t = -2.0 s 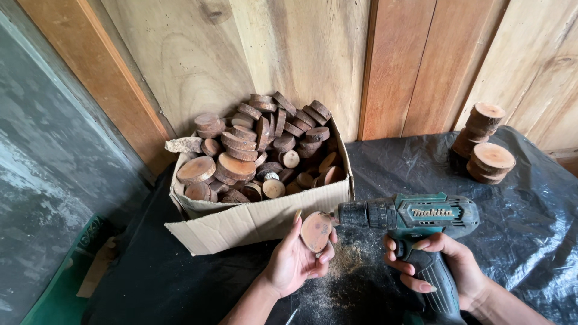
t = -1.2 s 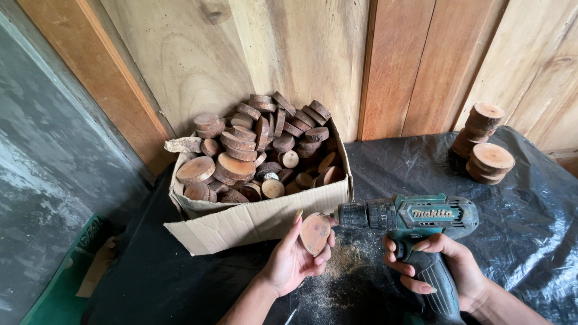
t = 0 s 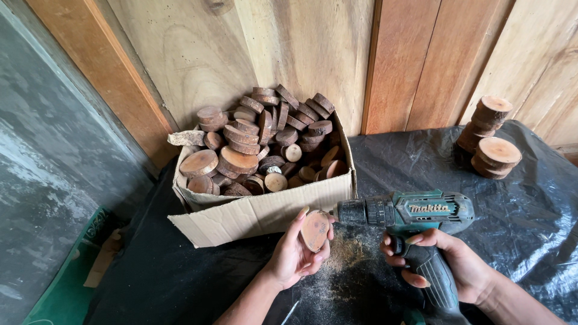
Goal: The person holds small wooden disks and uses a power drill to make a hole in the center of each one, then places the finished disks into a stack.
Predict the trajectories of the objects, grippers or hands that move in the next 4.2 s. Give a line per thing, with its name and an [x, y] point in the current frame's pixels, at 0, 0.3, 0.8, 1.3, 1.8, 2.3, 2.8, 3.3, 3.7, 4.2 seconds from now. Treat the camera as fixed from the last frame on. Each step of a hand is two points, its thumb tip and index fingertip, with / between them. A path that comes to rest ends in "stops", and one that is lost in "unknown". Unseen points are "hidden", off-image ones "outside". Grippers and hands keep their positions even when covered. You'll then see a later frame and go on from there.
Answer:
left hand: [304, 210]/[335, 223] [303, 212]/[337, 222] [302, 213]/[335, 235] [289, 209]/[333, 238] [293, 212]/[332, 243] [300, 211]/[337, 224] [306, 212]/[336, 224] [306, 214]/[328, 235] [301, 215]/[332, 225] [300, 212]/[331, 230]

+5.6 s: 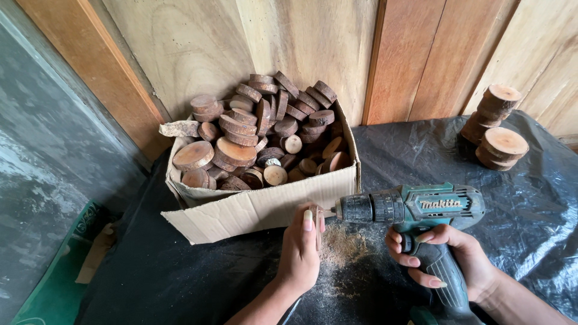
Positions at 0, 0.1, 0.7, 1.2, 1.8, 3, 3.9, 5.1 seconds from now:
left hand: [306, 218]/[323, 219] [304, 219]/[322, 218] [296, 226]/[321, 218] [301, 220]/[320, 222] [305, 219]/[320, 223] [306, 221]/[319, 226] [310, 221]/[322, 228] [314, 223]/[324, 228]
right hand: [425, 240]/[401, 245] [426, 241]/[401, 245] [425, 243]/[400, 249] [423, 243]/[398, 248] [423, 242]/[399, 250] [422, 249]/[404, 253] stops

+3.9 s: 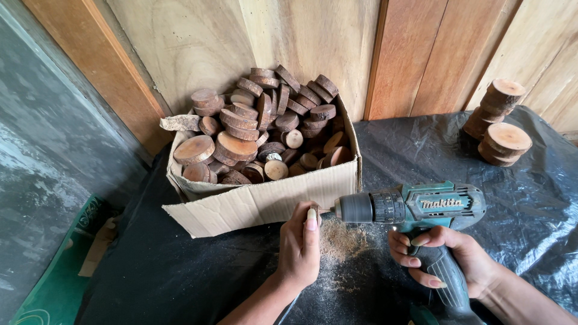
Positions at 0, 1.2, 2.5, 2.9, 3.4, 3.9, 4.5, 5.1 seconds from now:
left hand: [310, 216]/[323, 222] [315, 217]/[325, 223] [317, 219]/[327, 221] [318, 218]/[327, 222] [318, 218]/[327, 223] [318, 220]/[327, 222] [323, 221]/[331, 225] [318, 218]/[326, 216]

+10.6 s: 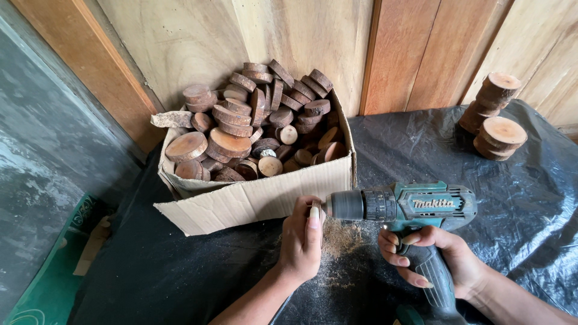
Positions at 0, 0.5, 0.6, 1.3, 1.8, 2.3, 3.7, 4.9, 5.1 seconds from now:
teal Makita cordless drill: [421, 218] [422, 221] [423, 222] [432, 221] [421, 220] [406, 226] [402, 253] [408, 240] [408, 240]
wooden disk with dark spots: [318, 222] [315, 219] [314, 219] [306, 217] [291, 215] [306, 216] [297, 210] [310, 217] [312, 216]
left hand: [314, 214]/[324, 212] [305, 210]/[321, 210] [304, 211]/[320, 210] [285, 202]/[318, 212] [272, 191]/[315, 212] [291, 194]/[337, 199] [262, 185]/[321, 202] [291, 193]/[337, 209] [291, 194]/[337, 205]
right hand: [412, 242]/[399, 248] [414, 242]/[399, 246] [413, 241]/[399, 245] [435, 239]/[405, 240] [419, 226]/[396, 230] [409, 224]/[389, 235] [395, 225]/[373, 237] [404, 244]/[430, 257] [376, 240]/[384, 213]

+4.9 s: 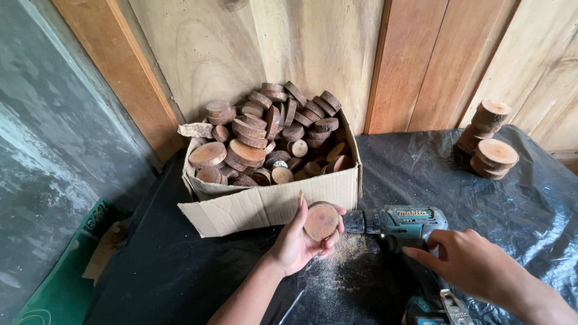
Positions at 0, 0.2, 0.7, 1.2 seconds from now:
right hand: [407, 251]/[431, 264] [381, 245]/[389, 221] [331, 230]/[326, 201] [332, 261]/[326, 191]

